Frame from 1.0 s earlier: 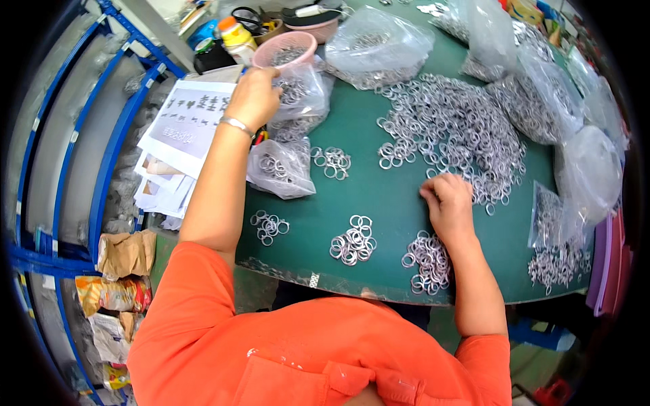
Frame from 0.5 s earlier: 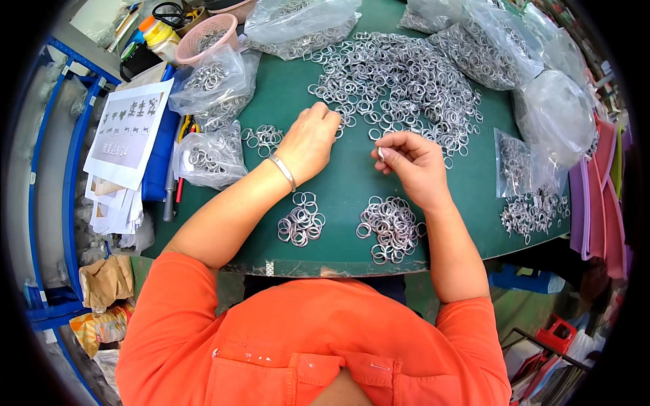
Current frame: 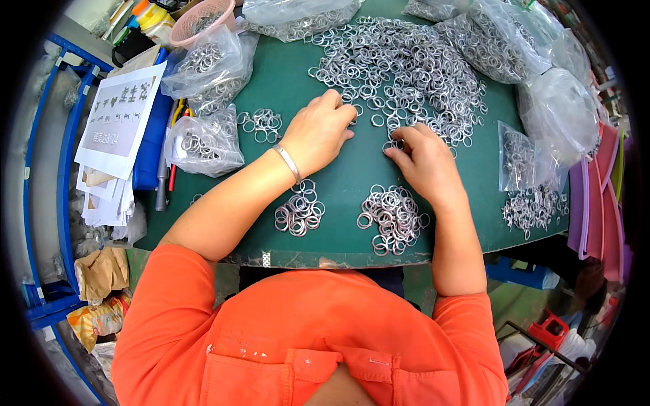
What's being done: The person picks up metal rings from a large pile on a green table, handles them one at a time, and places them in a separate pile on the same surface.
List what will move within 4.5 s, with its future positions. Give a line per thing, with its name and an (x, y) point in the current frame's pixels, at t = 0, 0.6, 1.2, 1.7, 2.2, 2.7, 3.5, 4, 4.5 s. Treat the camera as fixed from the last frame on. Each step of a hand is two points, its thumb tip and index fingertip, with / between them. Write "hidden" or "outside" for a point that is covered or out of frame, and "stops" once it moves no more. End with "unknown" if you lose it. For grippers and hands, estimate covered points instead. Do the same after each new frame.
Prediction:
silver metal ring: (391, 147) (384, 149) (388, 146) (379, 142) (377, 145) (374, 148) (387, 184) hidden hidden
silver metal ring: hidden (339, 124) (345, 123) (353, 138) (372, 144) (310, 196) hidden hidden hidden
left hand: (348, 129)/(350, 117) (335, 125)/(334, 119) (347, 129)/(349, 113) (343, 134)/(353, 124) (363, 146)/(365, 138) (312, 190)/(315, 185) (347, 144)/(356, 132) (344, 125)/(353, 113) (207, 61)/(205, 49)
right hand: (392, 153)/(395, 145) (385, 156)/(388, 137) (390, 142)/(393, 134) (384, 139)/(380, 133) (385, 142)/(381, 133) (378, 150)/(381, 140) (392, 176)/(386, 170) (373, 136)/(351, 121) (374, 126)/(364, 115)

